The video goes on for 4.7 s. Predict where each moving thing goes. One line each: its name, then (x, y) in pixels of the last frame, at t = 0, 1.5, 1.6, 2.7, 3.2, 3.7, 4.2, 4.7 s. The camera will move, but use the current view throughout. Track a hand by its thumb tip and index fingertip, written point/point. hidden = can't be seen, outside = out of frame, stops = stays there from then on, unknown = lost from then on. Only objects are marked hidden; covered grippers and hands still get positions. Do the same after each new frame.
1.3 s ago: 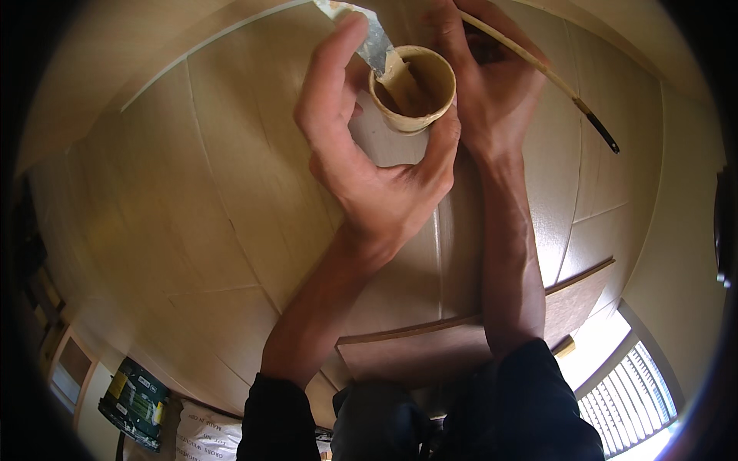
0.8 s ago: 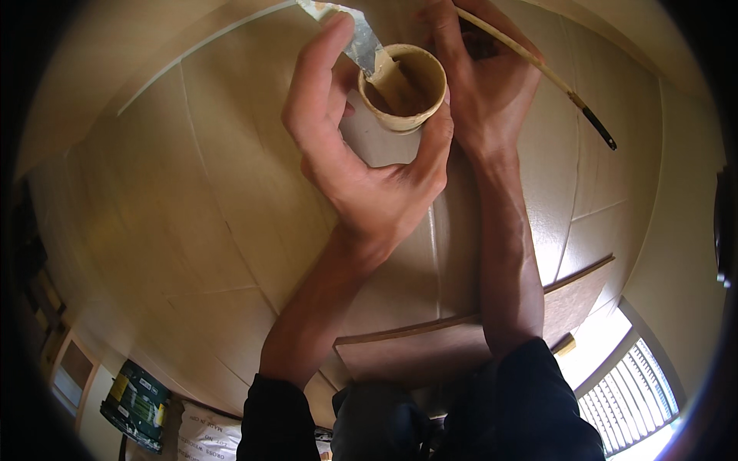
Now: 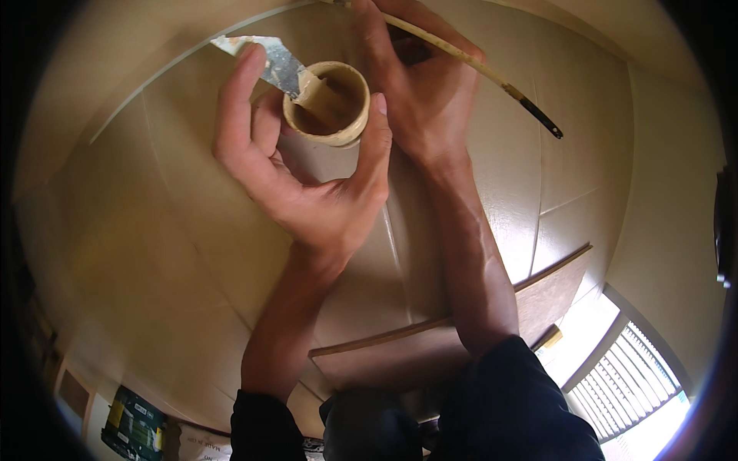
small paper cup of beige paint with a metal scraper: (326, 104) (329, 102) (329, 101) (459, 144) (494, 163) stops
thin wooden paintbrush with black-tipped handle: (464, 55) (511, 77) (507, 75) (594, 199) stops
left hand: (373, 103)/(232, 55) (372, 109)/(242, 65) (372, 109)/(242, 66) (423, 170)/(383, 69) (338, 104)/(391, 18) (362, 90)/outside (360, 68)/(360, 13) (358, 39)/(383, 11)
right hand: (363, 7)/(365, 5) (443, 18)/(440, 19) (439, 17)/(438, 19) (597, 164)/(593, 140) (599, 170)/(590, 151) (598, 169)/(587, 151) (598, 171)/(588, 152) (595, 166)/(582, 149)

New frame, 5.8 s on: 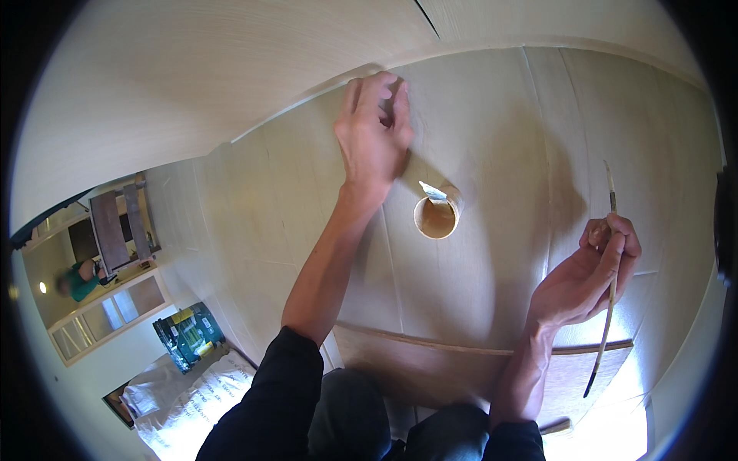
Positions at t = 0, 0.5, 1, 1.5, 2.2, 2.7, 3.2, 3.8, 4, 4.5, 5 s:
thin wooden paintbrush with black-tipped handle: (612, 284) (610, 282) (608, 281) (591, 285) (554, 311) (564, 339) (567, 331) (583, 341) (576, 349) (598, 331) (619, 324)
left hand: (402, 91)/(396, 77) (394, 91)/(400, 74) (395, 88)/(397, 71) (394, 86)/(384, 87) (399, 98)/(398, 94) (333, 293)/(324, 277) (337, 292)/(326, 276) (341, 296)/(331, 279) (337, 299)/(327, 282) (345, 280)/(330, 265) (354, 307)/(337, 287)
right hand: (624, 244)/(613, 219) (619, 244)/(607, 220) (616, 241)/(604, 219) (595, 236)/(592, 214) (564, 281)/(566, 273) (576, 315)/(587, 313) (577, 310)/(589, 305) (590, 319)/(594, 316) (590, 323)/(596, 320) (603, 316)/(613, 315) (623, 313)/(631, 308)

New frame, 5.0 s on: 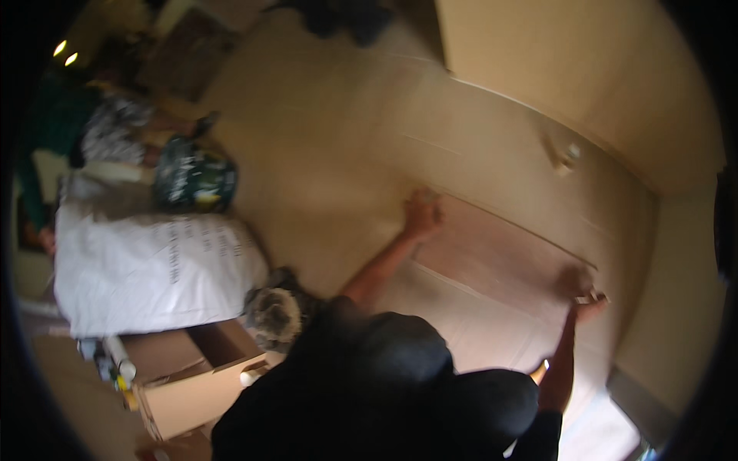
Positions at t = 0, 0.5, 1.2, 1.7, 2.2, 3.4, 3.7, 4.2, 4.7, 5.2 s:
thin wooden paintbrush with black-tipped handle: (589, 300) (547, 271) (541, 282) (546, 279) (554, 273) (597, 196) (596, 189) (584, 188) stops
left hand: (441, 218)/(439, 197) (405, 198)/(390, 183) (401, 215)/(388, 197) (406, 216)/(391, 198) (395, 220)/(379, 205) (379, 190)/(358, 181) stops
right hand: (593, 289)/(597, 291) (546, 257)/(557, 254) (537, 238)/(556, 232) (534, 235)/(556, 224) (538, 266)/(562, 259) (580, 180)/(582, 180) (578, 174)/(578, 171) (569, 176)/(570, 170) stops

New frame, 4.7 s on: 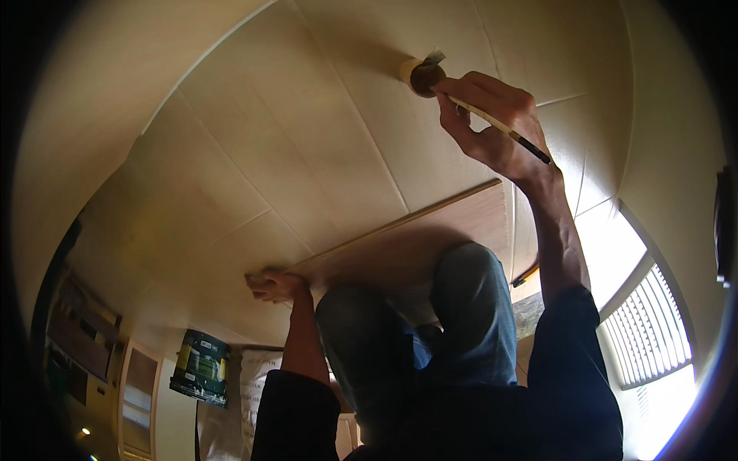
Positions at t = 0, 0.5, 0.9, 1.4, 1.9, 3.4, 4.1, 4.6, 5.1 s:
thin wooden paintbrush with black-tipped handle: (489, 119) (488, 120) (523, 107) (453, 155) (336, 51) (326, 46) (320, 47) (328, 44) (329, 43)
right hand: (452, 108)/(444, 93) (450, 107)/(440, 94) (469, 90)/(462, 78) (393, 125)/(407, 113) (285, 33)/(292, 20) (288, 26)/(292, 14) (286, 24)/(289, 13) (298, 19)/(300, 8) (300, 18)/(301, 8)

